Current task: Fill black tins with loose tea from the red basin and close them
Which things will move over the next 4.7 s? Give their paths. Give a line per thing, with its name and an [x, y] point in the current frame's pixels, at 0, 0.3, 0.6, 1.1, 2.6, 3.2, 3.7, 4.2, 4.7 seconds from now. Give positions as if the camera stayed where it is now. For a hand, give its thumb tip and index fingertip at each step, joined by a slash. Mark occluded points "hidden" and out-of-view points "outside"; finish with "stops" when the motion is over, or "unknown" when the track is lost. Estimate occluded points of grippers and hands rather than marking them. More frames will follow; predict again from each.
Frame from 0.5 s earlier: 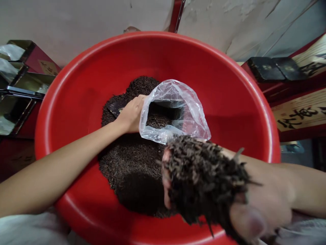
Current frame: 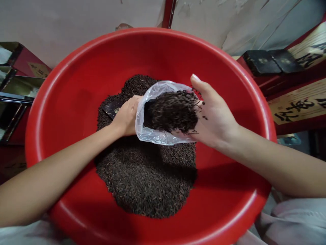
black and red tea tin: [152, 116] [149, 108] [145, 97] [145, 96] hidden hidden [154, 115] [153, 109] [150, 104]
clear plastic liner bag: [160, 111] [154, 98] [145, 80] [144, 79] hidden hidden [161, 109] [157, 96] [159, 84]
right hand: [189, 77]/[163, 98] [178, 88]/[167, 92] [212, 58]/[206, 69] [166, 120]/[176, 113] [127, 186]/[126, 168] [143, 152]/[155, 156] [147, 106]/[148, 95] [151, 102]/[151, 84] [127, 156]/[138, 146]

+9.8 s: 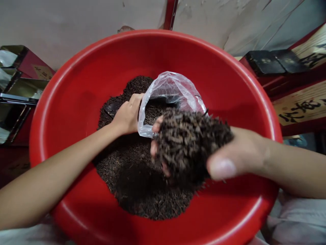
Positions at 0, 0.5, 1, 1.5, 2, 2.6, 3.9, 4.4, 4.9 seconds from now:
clear plastic liner bag: [171, 97] [162, 103] [170, 96] [173, 98] [172, 103] [154, 99] [170, 98] [164, 103] [173, 96]

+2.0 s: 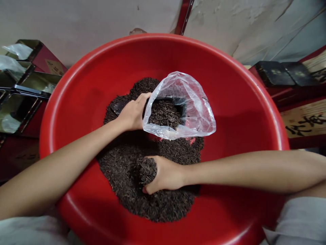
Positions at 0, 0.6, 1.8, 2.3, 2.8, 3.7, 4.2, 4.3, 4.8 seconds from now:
black and red tea tin: [164, 116] [158, 111] [166, 113] [166, 113] [166, 111] [164, 115] [160, 111] [167, 113] [166, 113]
clear plastic liner bag: [179, 106] [162, 101] [178, 101] [172, 105] [183, 99] [183, 95] [181, 92] [183, 101] [184, 100]
left hand: [152, 123]/[153, 96] [154, 126]/[154, 94] [153, 123]/[155, 94] [153, 124]/[155, 99] [154, 122]/[151, 94] [153, 122]/[153, 102] [153, 123]/[154, 99] [153, 123]/[152, 97] [154, 123]/[151, 106]
right hand: [145, 194]/[141, 177] [175, 101]/[169, 108] [232, 71]/[232, 72] [195, 96]/[202, 103] [232, 67]/[221, 78] [161, 111]/[160, 116] [174, 137]/[166, 145] [177, 207]/[167, 201] [159, 193]/[145, 155]

